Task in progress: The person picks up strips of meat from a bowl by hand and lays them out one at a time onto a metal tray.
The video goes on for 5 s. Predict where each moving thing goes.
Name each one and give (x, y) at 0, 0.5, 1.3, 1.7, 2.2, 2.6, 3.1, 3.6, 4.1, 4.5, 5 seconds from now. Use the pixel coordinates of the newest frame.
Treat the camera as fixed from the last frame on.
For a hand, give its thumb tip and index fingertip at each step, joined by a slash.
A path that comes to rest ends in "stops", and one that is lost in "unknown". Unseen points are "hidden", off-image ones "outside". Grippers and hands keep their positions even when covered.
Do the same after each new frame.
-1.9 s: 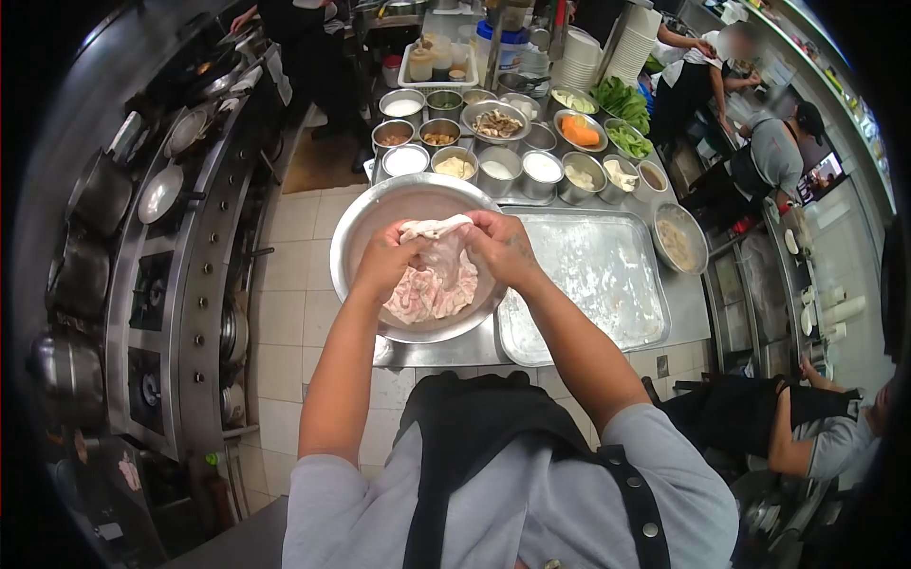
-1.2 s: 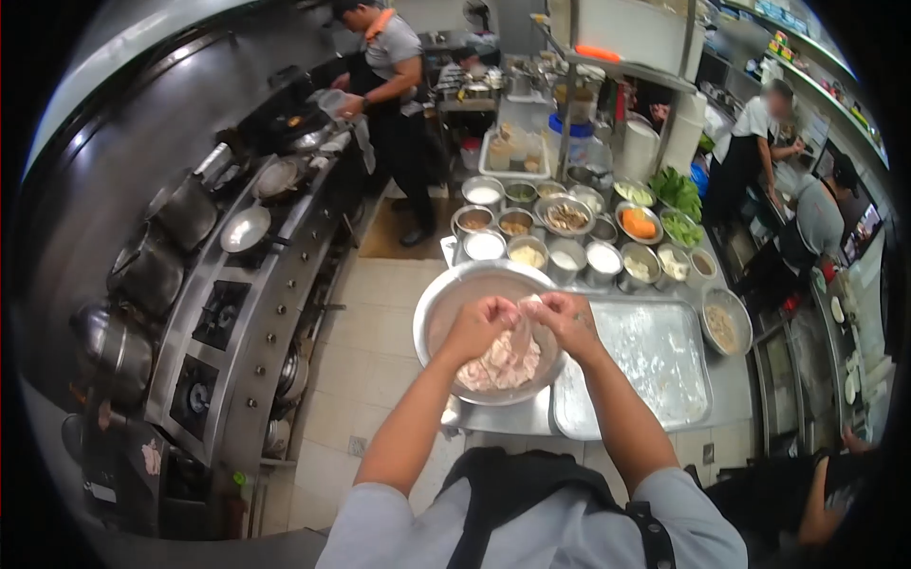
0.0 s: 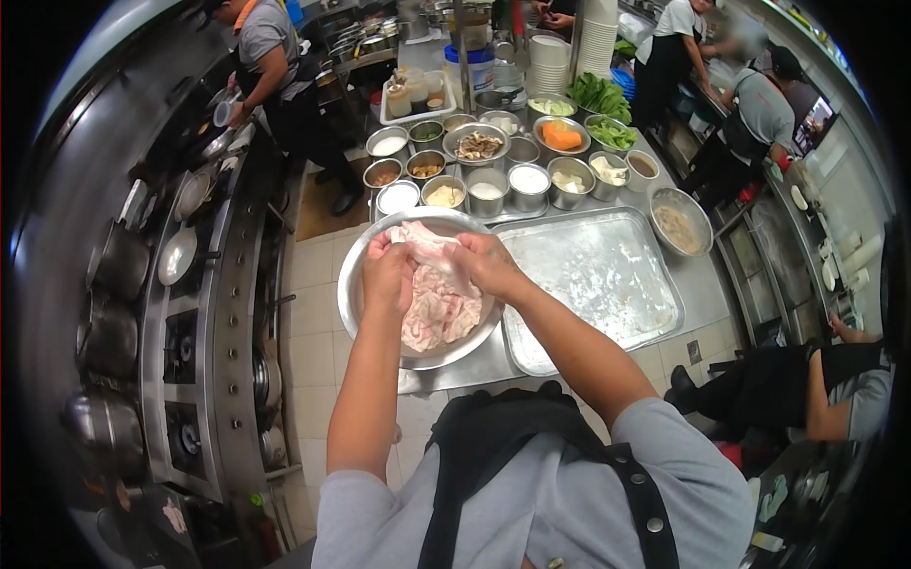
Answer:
raw pink meat strip: (431, 250) (478, 226) (620, 297) (643, 274) (645, 265) (653, 269) (646, 263) stops
left hand: (406, 236)/(398, 223) (481, 225)/(481, 209) (624, 289)/(618, 283) (648, 257)/(643, 254) (646, 241)/(645, 237) (645, 229)/(644, 228) (643, 218)/(637, 206) (441, 305)/(438, 286) (429, 298)/(429, 295) (432, 277)/(429, 274) (448, 297)/(440, 293)
right hand: (446, 246)/(441, 252) (498, 228)/(511, 236) (650, 299)/(642, 302) (667, 285)/(662, 285) (666, 286)/(667, 281) (673, 300)/(675, 302) (668, 306)/(669, 299) (647, 289)/(647, 280) (623, 291)/(622, 283) (611, 296)/(610, 287) (632, 299)/(630, 294)

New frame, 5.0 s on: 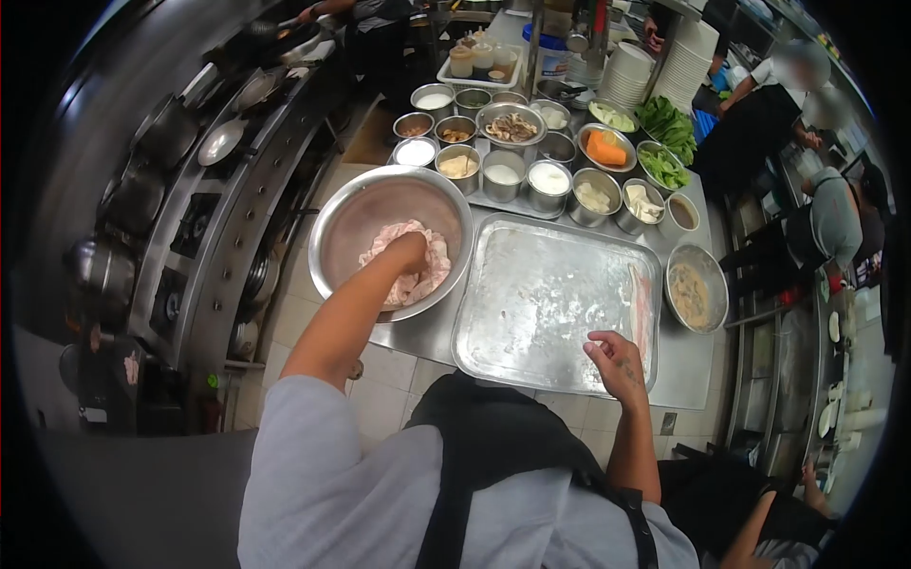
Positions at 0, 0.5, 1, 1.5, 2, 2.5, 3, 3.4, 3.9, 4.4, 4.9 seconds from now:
raw pink meat strip: hidden (391, 231) (453, 217) (529, 296) (537, 306) (534, 313) (519, 315) (513, 314) (510, 322) (543, 305) (573, 325)
left hand: (420, 263)/(416, 256) (389, 211)/(398, 198) (437, 186)/(453, 161) (523, 292)/(516, 287) (541, 311)/(535, 314) (533, 304)/(535, 304) (510, 304)/(517, 305) (512, 308)/(513, 306) (510, 319)/(509, 310) (489, 333)/(486, 320) (572, 323)/(579, 321)
right hand: (588, 344)/(592, 338) (570, 323)/(574, 311) (462, 232)/(445, 232) (544, 285)/(534, 295) (543, 306)/(541, 307) (546, 301)/(540, 303) (538, 303)/(531, 301) (522, 321)/(524, 319) (521, 323)/(520, 324) (576, 300)/(567, 292) (584, 326)/(582, 321)

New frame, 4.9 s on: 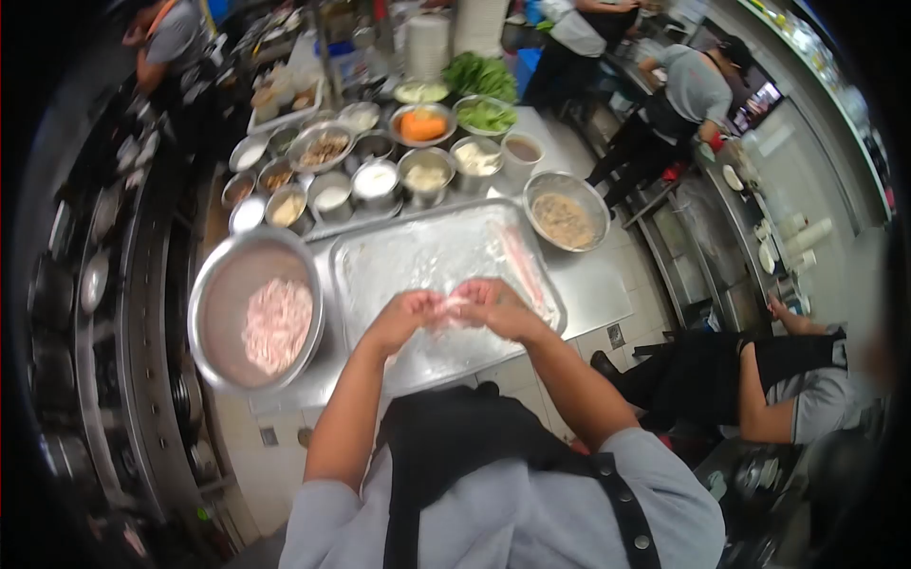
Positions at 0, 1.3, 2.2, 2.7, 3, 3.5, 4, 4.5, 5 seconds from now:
raw pink meat strip: (448, 307) (494, 271) stops
raw pink meat strip: hidden (437, 333) (437, 333) (406, 325) (415, 335) (468, 283) (478, 278) (452, 289) (457, 284)
left hand: (442, 307)/(450, 301) (495, 241)/(495, 238) (432, 272)/(425, 259) (386, 329)/(374, 337) (393, 309)/(390, 319) (442, 285)/(436, 258) (463, 283)/(457, 254) (449, 287)/(440, 267) (452, 267)/(444, 238)
right hand: (452, 305)/(450, 301) (511, 293)/(513, 290) (522, 322)/(524, 319) (491, 338)/(488, 330) (458, 331)/(454, 320) (455, 301)/(454, 297) (470, 293)/(470, 308) (457, 300)/(462, 304) (464, 319)/(465, 319)

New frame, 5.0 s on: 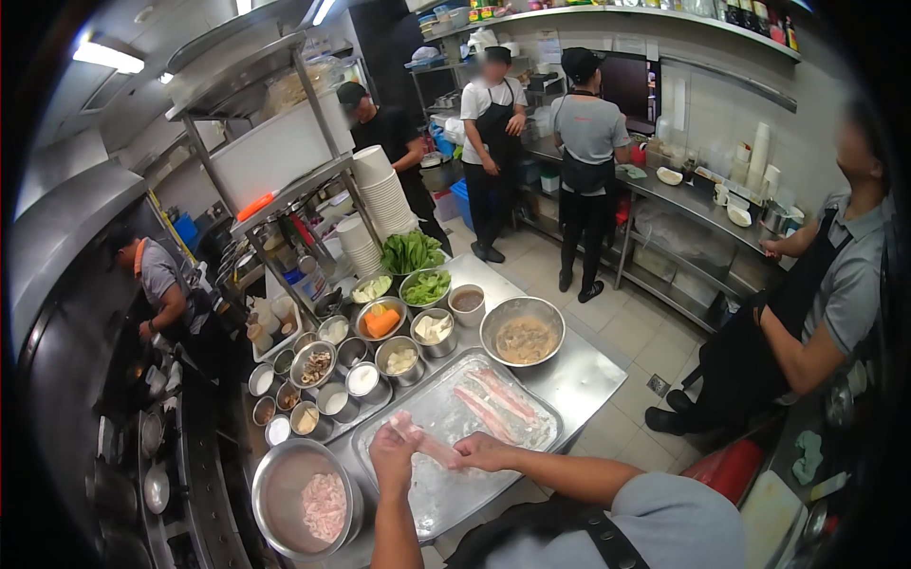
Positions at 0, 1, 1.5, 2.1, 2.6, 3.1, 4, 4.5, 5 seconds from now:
raw pink meat strip: (427, 442) (449, 446) (465, 423) (473, 433) (461, 420) stops
raw pink meat strip: hidden hidden hidden hidden hidden hidden (273, 501) (258, 482) (276, 492)
left hand: (419, 432)/(406, 414) (434, 431)/(425, 415) (452, 402)/(444, 390) (463, 415)/(450, 400) (475, 452)/(453, 427) (265, 483)/(259, 474) (284, 507)/(281, 489) (278, 497)/(278, 492) (275, 493)/(281, 492)
right hand: (451, 463)/(457, 461) (466, 458)/(463, 462) (478, 435)/(476, 435) (487, 445)/(486, 448) (489, 445)/(500, 449) (313, 511)/(313, 510) (264, 499)/(269, 496) (235, 471)/(244, 469) (272, 477)/(274, 467)

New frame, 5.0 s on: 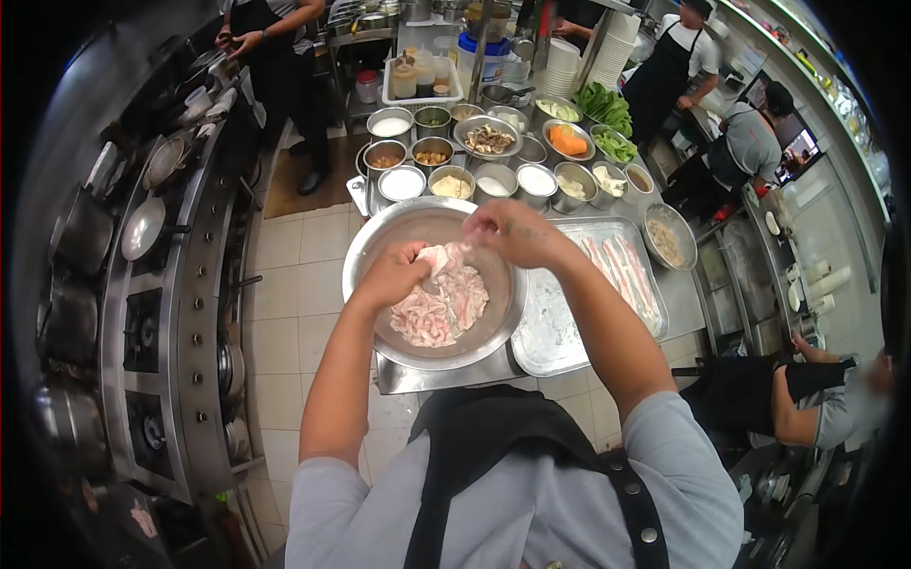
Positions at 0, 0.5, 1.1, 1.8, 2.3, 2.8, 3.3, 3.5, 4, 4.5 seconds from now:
raw pink meat strip: (443, 257) (433, 264) (461, 256) (441, 265) (446, 257) (450, 274) (455, 244) (501, 219) (618, 282) (598, 250)
left hand: (432, 259)/(439, 260) (412, 246)/(417, 249) (451, 270)/(449, 236) (452, 269)/(448, 263) (444, 258)/(444, 249) (477, 285)/(456, 276) (481, 240)/(464, 231) (492, 117)/(468, 69) (535, 48)/(484, 0) (619, 221)/(612, 232)
right hand: (472, 234)/(470, 223) (466, 274)/(462, 277) (476, 232)/(479, 249) (466, 255)/(472, 262) (476, 256)/(476, 266) (456, 284)/(453, 267) (476, 255)/(466, 257) (542, 236)/(527, 243) (640, 269)/(622, 279) (633, 249)/(615, 254)

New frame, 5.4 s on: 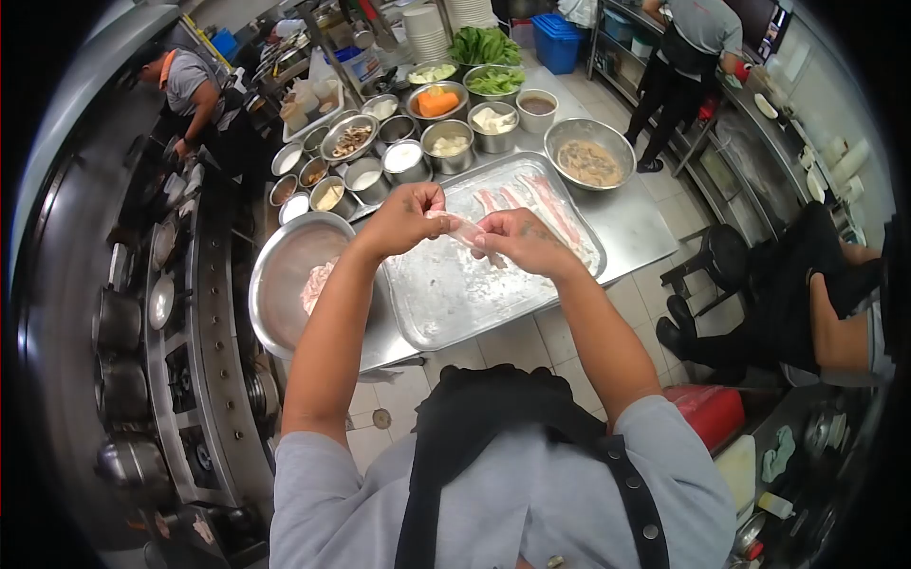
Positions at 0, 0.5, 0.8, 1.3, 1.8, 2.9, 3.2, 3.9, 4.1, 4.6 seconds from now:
raw pink meat strip: (467, 232) (481, 253) (478, 239) (482, 240) (477, 231) stops
raw pink meat strip: hidden hidden hidden hidden hidden hidden (319, 292) (271, 256) (274, 266) (285, 286)
left hand: (455, 222)/(433, 215) (475, 226)/(462, 217) (469, 208)/(461, 200) (470, 210)/(467, 200) (446, 194)/(435, 184) (294, 301)/(295, 294) (303, 296)/(304, 286) (274, 274)/(278, 273) (264, 273)/(271, 271) (276, 268)/(283, 271)
right hand: (477, 236)/(477, 244) (490, 276)/(491, 275) (488, 257)/(488, 265) (495, 259)/(497, 268) (494, 271)/(506, 273) (358, 304)/(356, 297) (356, 290)/(354, 288) (270, 230)/(263, 234) (282, 228)/(276, 230) (293, 281)/(289, 264)

